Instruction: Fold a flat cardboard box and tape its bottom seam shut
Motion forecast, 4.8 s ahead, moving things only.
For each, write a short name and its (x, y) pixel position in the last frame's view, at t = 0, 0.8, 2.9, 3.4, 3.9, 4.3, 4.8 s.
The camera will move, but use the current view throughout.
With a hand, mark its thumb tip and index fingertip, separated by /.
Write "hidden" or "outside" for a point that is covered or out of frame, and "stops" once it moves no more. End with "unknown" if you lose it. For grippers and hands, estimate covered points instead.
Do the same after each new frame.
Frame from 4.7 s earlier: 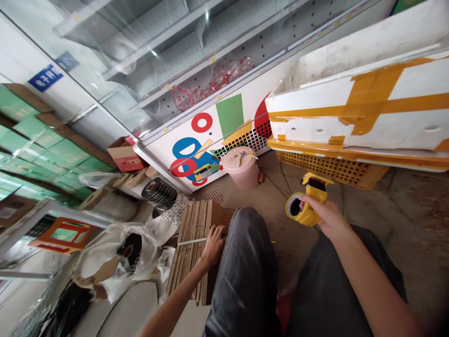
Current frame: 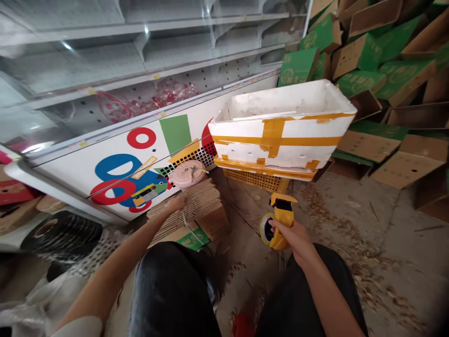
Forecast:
yellow tape dispenser: (279, 222) (282, 221) (293, 231) (303, 234) (300, 239) (275, 212) (258, 208)
bundle of flat cardboard boxes: (191, 217) (183, 213) (198, 211) stops
yellow-handled scissors: (196, 171) (196, 171) hidden hidden (193, 211) (183, 192) (181, 197)
left hand: (188, 203)/(184, 201) (206, 207)/(194, 192) unknown
right hand: (270, 220)/(273, 218) (272, 219)/(278, 221) (283, 227)/(286, 226) (294, 229)/(297, 227) (293, 234)/(297, 234) (267, 212)/(273, 213) (252, 206)/(255, 207)

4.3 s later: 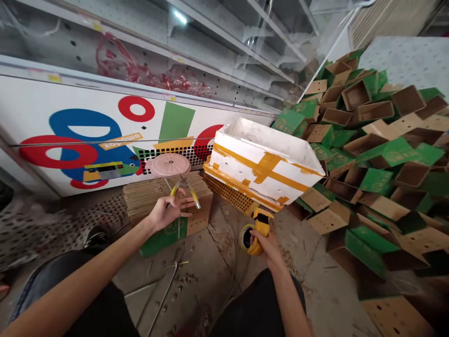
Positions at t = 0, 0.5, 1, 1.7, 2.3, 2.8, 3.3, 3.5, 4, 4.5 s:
yellow tape dispenser: (256, 232) (238, 224) (229, 217) stops
yellow-handled scissors: (184, 190) (164, 191) (162, 194) (159, 198) stops
left hand: (177, 206)/(188, 194) (165, 201)/(158, 196) unknown
right hand: (250, 230)/(253, 233) (234, 221)/(236, 222) (225, 214)/(228, 216) (224, 217)/(226, 217) (225, 218)/(228, 218) (225, 218)/(228, 219) (227, 219)/(229, 219) (227, 218)/(229, 219) (227, 219)/(228, 218) (224, 219)/(225, 218)

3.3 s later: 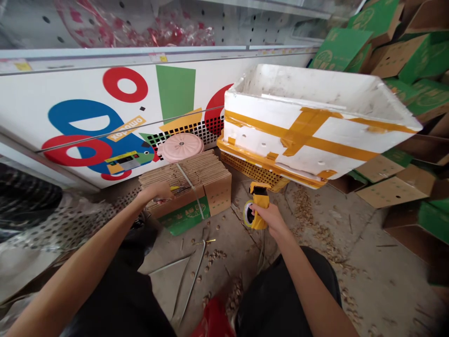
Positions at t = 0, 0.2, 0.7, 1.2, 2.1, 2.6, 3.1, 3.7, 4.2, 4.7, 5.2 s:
yellow tape dispenser: (257, 207) (258, 207) (257, 207) (254, 208) (250, 206) (248, 206) (249, 206) (253, 207) (254, 211) stops
yellow-handled scissors: (175, 189) (174, 189) (175, 189) (176, 189) (179, 189) (177, 189) (181, 188) (187, 185) (180, 152) (179, 146) (178, 150)
right hand: (250, 207)/(253, 207) (250, 207)/(253, 207) (250, 207)/(252, 206) (247, 207)/(249, 205) (242, 207)/(244, 204) (241, 209)/(242, 206) (242, 208)/(244, 205) (246, 208)/(248, 205) (248, 213)/(249, 210) unknown

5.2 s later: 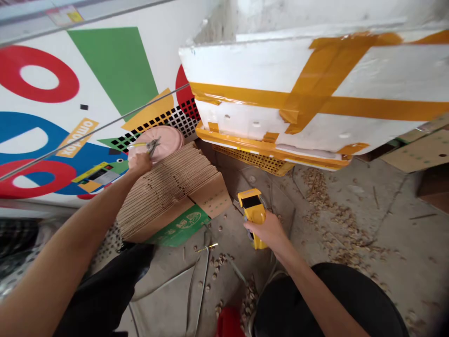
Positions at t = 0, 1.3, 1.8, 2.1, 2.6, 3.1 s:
yellow tape dispenser: (253, 218) (270, 230) (320, 287) (321, 271) (321, 262) (311, 291)
single flat green and brown box: hidden (189, 229) (201, 241) (209, 249) (205, 270) (222, 283)
left hand: (152, 161)/(145, 160) (169, 242)/(164, 220) unknown
right hand: (247, 224)/(250, 219) (260, 228)/(264, 230) (308, 278)/(312, 270) (310, 257)/(318, 260) (319, 247)/(311, 250) (291, 291)/(296, 277)

